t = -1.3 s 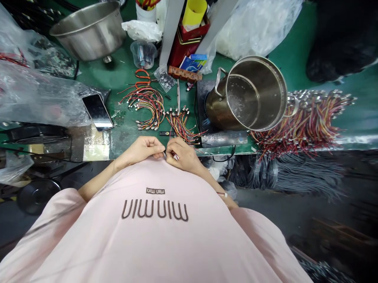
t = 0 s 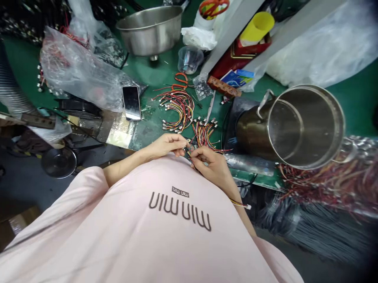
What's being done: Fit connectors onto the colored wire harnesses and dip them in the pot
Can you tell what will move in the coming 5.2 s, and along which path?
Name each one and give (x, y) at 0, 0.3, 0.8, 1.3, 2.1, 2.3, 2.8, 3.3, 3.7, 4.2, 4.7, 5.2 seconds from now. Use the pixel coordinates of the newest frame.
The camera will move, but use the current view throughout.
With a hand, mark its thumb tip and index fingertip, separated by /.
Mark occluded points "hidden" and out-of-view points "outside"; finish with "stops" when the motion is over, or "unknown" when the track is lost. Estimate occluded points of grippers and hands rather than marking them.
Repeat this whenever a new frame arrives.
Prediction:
red, yellow and black wire harness: (194, 163) (199, 165) (201, 168) (205, 164) (202, 155) (202, 157) (199, 155) (199, 156) (200, 155) (201, 157) stops
left hand: (188, 143)/(188, 147) (187, 146)/(190, 145) (189, 142)/(189, 145) (191, 139)/(190, 140) (190, 139)/(189, 140) (192, 145)/(192, 145) (194, 149)/(192, 150) (194, 149)/(192, 150) (191, 142)/(191, 144) (190, 136)/(185, 145) (191, 138)/(192, 142) (189, 143)/(194, 139)
right hand: (194, 159)/(193, 159) (196, 155)/(192, 156) (196, 157)/(194, 158) (200, 166)/(202, 162) (205, 160)/(202, 161) (200, 157)/(198, 160) (195, 155)/(195, 155) (197, 156)/(195, 158) (195, 159)/(194, 146) (206, 154)/(204, 152) (202, 156)/(200, 150) (200, 155)/(195, 154)

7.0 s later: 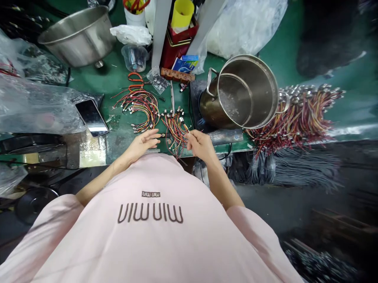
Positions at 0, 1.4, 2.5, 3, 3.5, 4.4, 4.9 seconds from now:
red, yellow and black wire harness: hidden (150, 126) (166, 156) (176, 145) (172, 141) (176, 144) (179, 158)
left hand: (158, 140)/(159, 130) (154, 150)/(153, 148) (147, 155)/(148, 144) (152, 137)/(152, 127) (176, 145)/(174, 146) (162, 134)/(169, 135) (167, 141)/(168, 138)
right hand: (187, 134)/(185, 140) (153, 124)/(149, 125) (180, 157)/(169, 159) (198, 152)/(189, 152) (175, 146)/(176, 149) (192, 152)/(193, 155) (192, 162)/(195, 164)

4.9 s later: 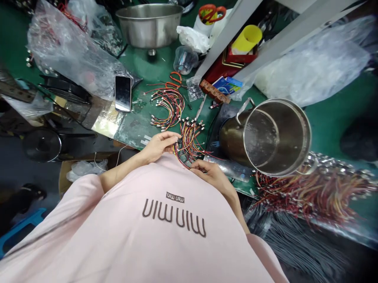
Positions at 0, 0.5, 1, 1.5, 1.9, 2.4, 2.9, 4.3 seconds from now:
red, yellow and black wire harness: (180, 160) (182, 154) (181, 157) (176, 166) (173, 168) (175, 164) (171, 161) (172, 156)
left hand: (178, 138)/(179, 137) (182, 145)/(181, 141) (177, 153)/(178, 147) (172, 162)/(173, 156) (170, 163)/(172, 156) (171, 159)/(174, 154) (166, 156)/(169, 150) (167, 147)/(169, 145)
right hand: (190, 169)/(192, 173) (184, 154)/(183, 154) (184, 156)/(183, 155) (177, 166)/(178, 167) (174, 166)/(176, 167) (176, 164)/(178, 166) (171, 163)/(173, 163) (172, 156)/(173, 157)

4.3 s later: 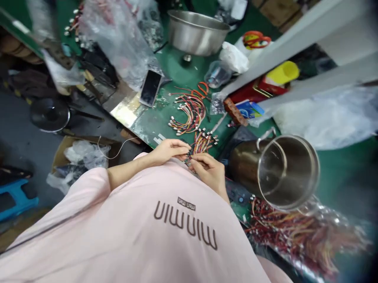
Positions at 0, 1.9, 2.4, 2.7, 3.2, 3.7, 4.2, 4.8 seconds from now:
red, yellow and black wire harness: (190, 160) (190, 155) (189, 153) (194, 149) (199, 154) (207, 159) (213, 161) (212, 165)
right hand: (191, 161)/(190, 162) (192, 157)/(193, 161) (191, 156)/(191, 158) (194, 151)/(196, 154) (199, 158)/(201, 160) (210, 162)/(211, 163) (217, 167)/(214, 167) (215, 167)/(210, 167)

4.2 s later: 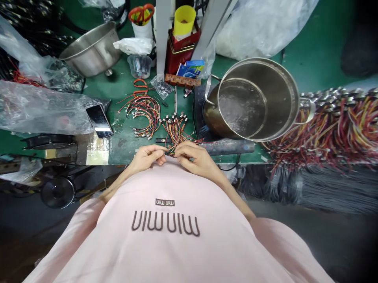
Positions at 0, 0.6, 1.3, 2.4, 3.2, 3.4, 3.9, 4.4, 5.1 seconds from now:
right hand: (180, 157)/(176, 160) (179, 158)/(176, 161) (180, 157)/(177, 160) (180, 156)/(173, 159) (174, 155)/(170, 158) (173, 155)/(167, 158) (171, 155)/(167, 156) (170, 159)/(166, 155) (172, 155)/(169, 158)

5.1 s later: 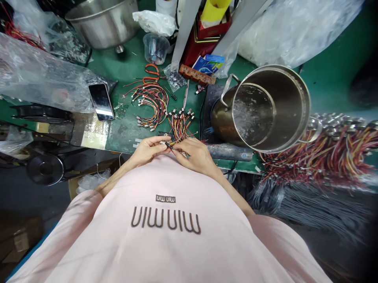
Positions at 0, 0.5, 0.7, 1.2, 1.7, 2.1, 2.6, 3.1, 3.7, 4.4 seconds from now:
red, yellow and black wire harness: (176, 149) (175, 150) (175, 151) (178, 148) (177, 151) (176, 151) (176, 153) (175, 153) (174, 145) (185, 137)
left hand: (168, 146)/(170, 138) (170, 150)/(172, 140) (171, 150)/(171, 140) (171, 149)/(172, 141) (170, 150)/(173, 145) (171, 151)/(173, 145) (169, 151)/(172, 146) (170, 153)/(172, 147) (164, 142)/(167, 137) (171, 124)/(173, 119)
right hand: (176, 151)/(172, 152) (176, 150)/(175, 151) (175, 151)/(174, 151) (180, 149)/(176, 150) (177, 148)/(177, 153) (175, 149)/(176, 153) (175, 150)/(175, 154) (174, 150)/(173, 155) (171, 149)/(165, 147) (203, 156)/(197, 156)

